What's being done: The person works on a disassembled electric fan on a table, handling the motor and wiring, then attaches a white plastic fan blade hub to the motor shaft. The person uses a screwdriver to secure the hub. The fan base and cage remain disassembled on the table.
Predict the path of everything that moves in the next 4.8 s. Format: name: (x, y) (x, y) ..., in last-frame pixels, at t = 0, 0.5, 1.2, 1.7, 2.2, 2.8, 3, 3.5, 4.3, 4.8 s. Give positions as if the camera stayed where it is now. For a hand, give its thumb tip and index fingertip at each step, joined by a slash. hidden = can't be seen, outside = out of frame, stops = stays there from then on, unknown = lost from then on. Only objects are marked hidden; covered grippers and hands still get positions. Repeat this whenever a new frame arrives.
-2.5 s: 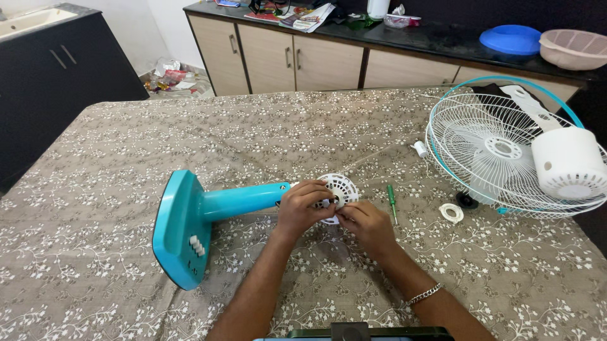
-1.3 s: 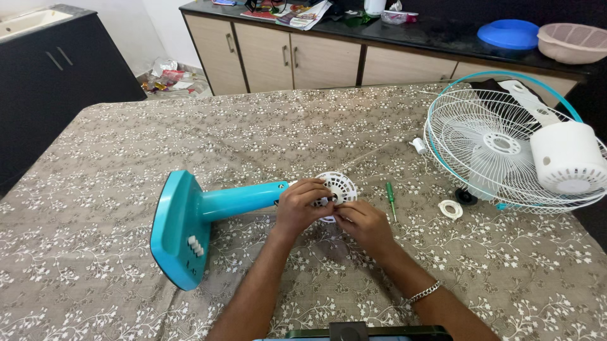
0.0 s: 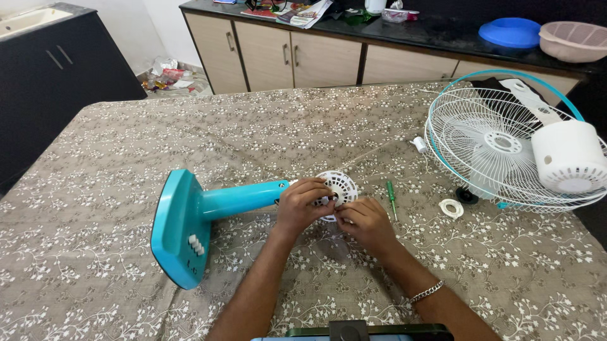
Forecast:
right hand: (338, 222)/(341, 214) (338, 220)/(341, 213) (337, 216)/(340, 206) (336, 214)/(339, 205) (337, 215)/(340, 205) (336, 219)/(340, 211) (337, 218)/(339, 207) (338, 215)/(341, 205) stops

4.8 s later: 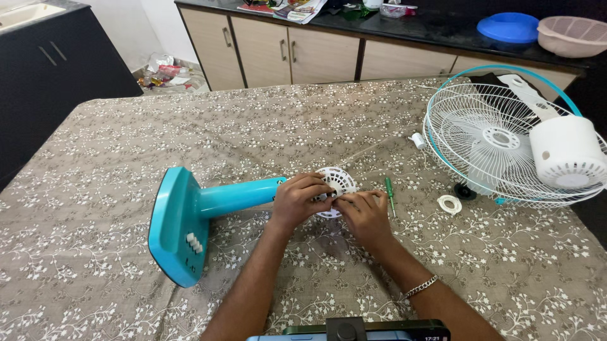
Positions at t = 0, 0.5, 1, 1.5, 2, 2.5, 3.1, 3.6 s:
right hand: (336, 210)/(336, 200) (338, 213)/(339, 204) (338, 213)/(337, 203) (336, 210)/(338, 201) (334, 210)/(338, 202) (334, 212)/(339, 203) (333, 214)/(338, 202) (340, 205)/(351, 193)

